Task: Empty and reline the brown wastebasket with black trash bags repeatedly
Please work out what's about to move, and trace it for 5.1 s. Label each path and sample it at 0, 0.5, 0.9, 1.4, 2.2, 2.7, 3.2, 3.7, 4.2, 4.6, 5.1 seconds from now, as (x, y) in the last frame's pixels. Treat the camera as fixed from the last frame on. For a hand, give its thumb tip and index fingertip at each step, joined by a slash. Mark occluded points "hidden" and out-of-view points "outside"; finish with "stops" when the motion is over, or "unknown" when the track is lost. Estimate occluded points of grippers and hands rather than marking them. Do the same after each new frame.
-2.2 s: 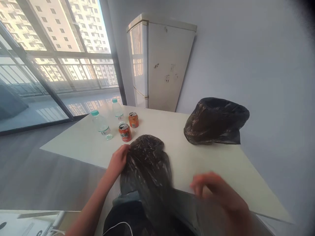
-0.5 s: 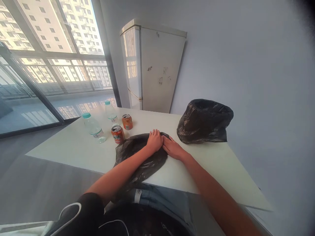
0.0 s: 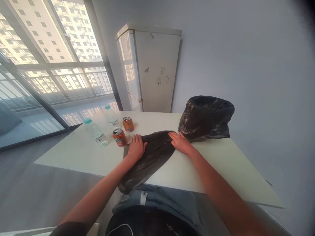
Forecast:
empty black trash bag: (149, 155) (151, 149) (150, 149) (156, 156) (159, 170) (161, 152) (161, 148) (164, 151) (156, 154) (153, 161) (155, 158)
left hand: (148, 141)/(142, 134) (153, 157)/(150, 145) (138, 160)/(138, 152) (164, 188)/(167, 168) (139, 183)/(150, 180) (146, 155)/(144, 148) (158, 157)/(159, 145) (158, 156)/(157, 143) (158, 188)/(166, 175) (140, 181)/(154, 173) (142, 158)/(141, 153)
right hand: (172, 139)/(168, 133) (169, 139)/(166, 133) (170, 140)/(169, 134) (179, 178)/(179, 168) (177, 189)/(166, 184) (169, 148)/(168, 145) (161, 155)/(156, 145) (161, 156)/(161, 145) (173, 185)/(168, 172) (169, 185)/(164, 155) (167, 157)/(165, 154)

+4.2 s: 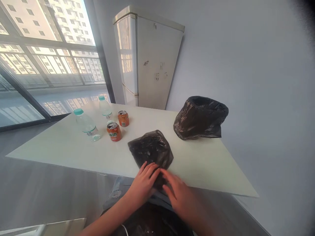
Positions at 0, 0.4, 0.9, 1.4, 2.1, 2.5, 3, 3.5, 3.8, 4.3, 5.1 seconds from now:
empty black trash bag: (153, 152) (149, 159) (152, 156) (154, 153) (156, 151) (158, 147) (152, 155) (152, 151) (156, 152) stops
left hand: (153, 185)/(162, 173) (135, 178)/(149, 171) (138, 155)/(137, 151) (150, 158)/(150, 145) (152, 157)/(152, 144) (160, 176)/(160, 157) (143, 178)/(150, 176) (139, 157)/(143, 153) (150, 169)/(153, 163) (150, 154)/(152, 154) (158, 162)/(158, 148)
right hand: (169, 183)/(164, 170) (164, 183)/(161, 153) (164, 155)/(162, 152) (159, 154)/(155, 147) (161, 153)/(158, 144) (162, 156)/(167, 148) (170, 185)/(153, 169) (154, 172)/(150, 162) (161, 159)/(157, 157) (162, 158)/(159, 154) (159, 153)/(157, 145)

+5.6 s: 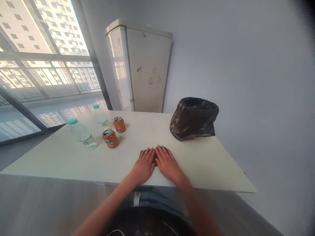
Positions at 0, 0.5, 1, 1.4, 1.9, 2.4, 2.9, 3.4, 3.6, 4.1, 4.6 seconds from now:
empty black trash bag: (155, 156) (157, 156) (195, 157) (205, 161) stops
black trash bag liner: (194, 119) (194, 119) (194, 119) (190, 120) (148, 131) (144, 127) stops
brown wastebasket: (193, 120) (193, 120) (193, 120) (191, 122) (152, 132) (147, 134) stops
clear bottle with teal cap: (83, 134) (83, 134) (83, 134) (83, 134) (83, 134) (59, 130) (146, 102) (151, 118) hidden hidden hidden
clear bottle with teal cap: (101, 117) (101, 117) (101, 117) (101, 117) (101, 117) (101, 117) (101, 117) (101, 117) (101, 117) (97, 105) (137, 106)
left hand: (154, 164)/(156, 151) (151, 162)/(154, 150) (156, 166)/(150, 174) (157, 167)/(151, 175) (83, 135)/(61, 136) (74, 127)/(52, 125) (153, 103)/(148, 92) (146, 119)/(147, 115) (110, 87)/(110, 87) (94, 100)/(93, 98) (143, 98)/(143, 92)
right hand: (157, 159)/(155, 149) (161, 160)/(158, 150) (200, 155)/(202, 144) (188, 113)/(193, 109) (141, 124)/(144, 123) (177, 118)/(175, 121) (164, 131)/(165, 132) (163, 132)/(162, 134) stops

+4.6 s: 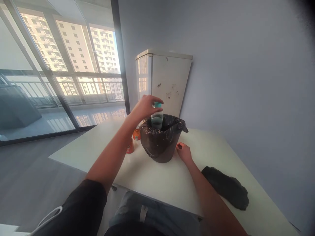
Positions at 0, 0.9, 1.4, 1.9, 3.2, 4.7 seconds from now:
black trash bag liner: (160, 134) (160, 134) (160, 134) (160, 134) (160, 134) (164, 102)
clear bottle with teal cap: (157, 117) (170, 127) (170, 127) (170, 127) (170, 127) hidden
orange soda can: (130, 147) (129, 142) (124, 141) (148, 110) (162, 126) hidden
orange soda can: (137, 134) (137, 134) (137, 134) (137, 134) (159, 115) hidden
left hand: (163, 110)/(164, 106) (131, 138)/(132, 139) (126, 144)/(127, 139) (146, 114)/(145, 102) (163, 119)/(161, 114) (133, 87)/(134, 95)
right hand: (177, 147)/(177, 149) (176, 147)/(176, 149) (176, 147)/(176, 149) (176, 147)/(176, 149) (176, 148)/(175, 149) (208, 97)/(208, 104)

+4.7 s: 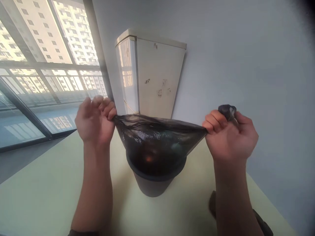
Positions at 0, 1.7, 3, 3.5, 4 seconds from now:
black trash bag liner: (157, 139) (176, 152) (161, 152) (167, 156) (168, 159)
left hand: (94, 92)/(96, 108) (117, 114)/(125, 121) (151, 126)/(156, 119) (170, 140)/(170, 141) (178, 144)/(169, 138)
right hand: (235, 111)/(233, 122) (217, 122)/(215, 134) (189, 121)/(188, 125) (167, 149)/(161, 140) (183, 124)/(184, 135)

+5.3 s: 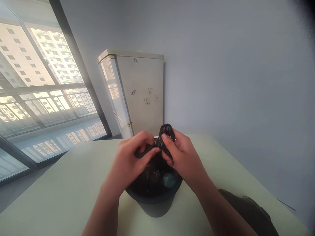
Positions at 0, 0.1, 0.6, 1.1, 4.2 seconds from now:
empty black trash bag: (249, 213) (249, 213) (249, 213) (249, 213) (259, 221)
black trash bag liner: (157, 167) (157, 167) (154, 170) (155, 163) (214, 161)
left hand: (154, 147)/(152, 147) (153, 145)/(156, 147) (153, 144)/(148, 159) (129, 138)/(136, 139) (193, 189)/(186, 165)
right hand: (160, 135)/(164, 144) (160, 134)/(166, 138) (153, 151)/(155, 154) (177, 144)/(190, 157) (283, 235)/outside

